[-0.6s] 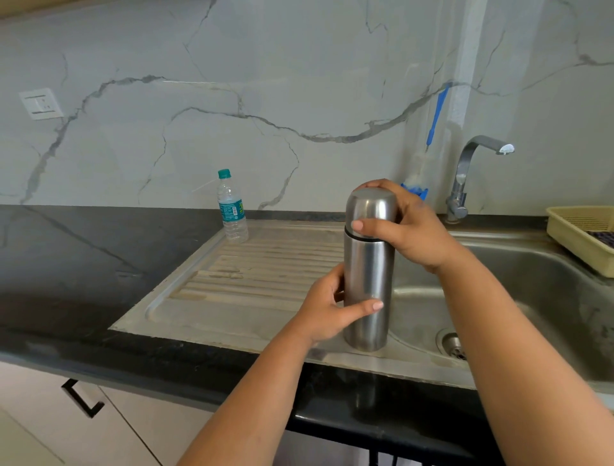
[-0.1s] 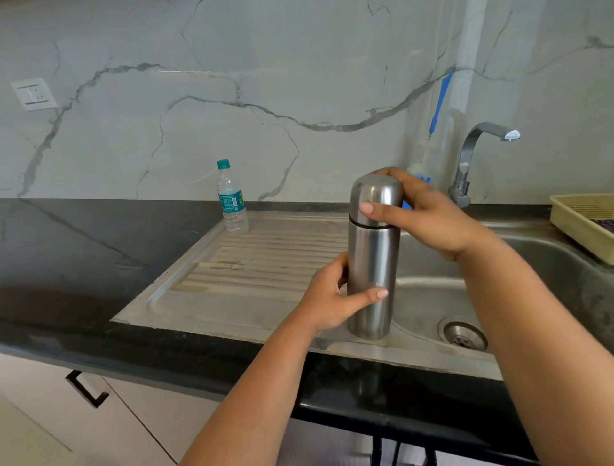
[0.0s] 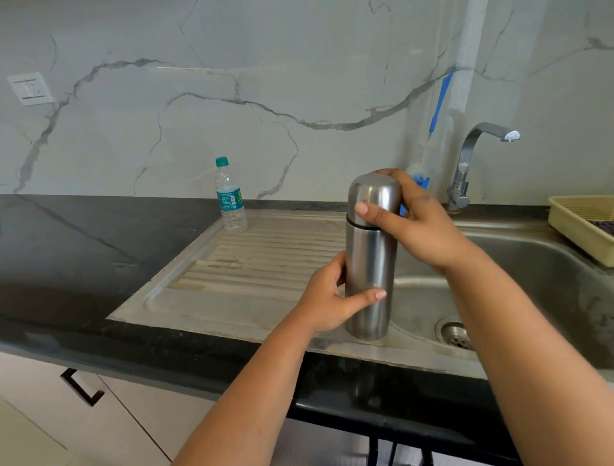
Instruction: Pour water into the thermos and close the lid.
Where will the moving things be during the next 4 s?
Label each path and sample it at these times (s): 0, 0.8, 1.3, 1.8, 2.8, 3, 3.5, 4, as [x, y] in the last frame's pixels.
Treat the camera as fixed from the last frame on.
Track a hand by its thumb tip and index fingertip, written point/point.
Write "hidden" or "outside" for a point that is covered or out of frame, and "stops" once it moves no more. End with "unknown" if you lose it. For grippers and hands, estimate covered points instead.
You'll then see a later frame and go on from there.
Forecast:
stainless steel thermos: [370, 274] [364, 267] [365, 267] [364, 262] [333, 191] stops
domed steel thermos lid: [374, 200] [369, 195] [368, 194] [370, 190] [332, 148] stops
left hand: [385, 293]/[366, 255] [357, 289]/[353, 248] [357, 293]/[344, 269] [356, 293]/[345, 252] [329, 202]/[322, 178] [330, 203]/[321, 182] [330, 210]/[322, 188] [328, 209]/[320, 187]
right hand: [360, 206]/[364, 184] [375, 287]/[362, 244] [371, 309]/[363, 260] [364, 306]/[360, 252] [330, 217]/[335, 192] [331, 217]/[333, 191] [331, 217]/[336, 198] [329, 216]/[337, 200]

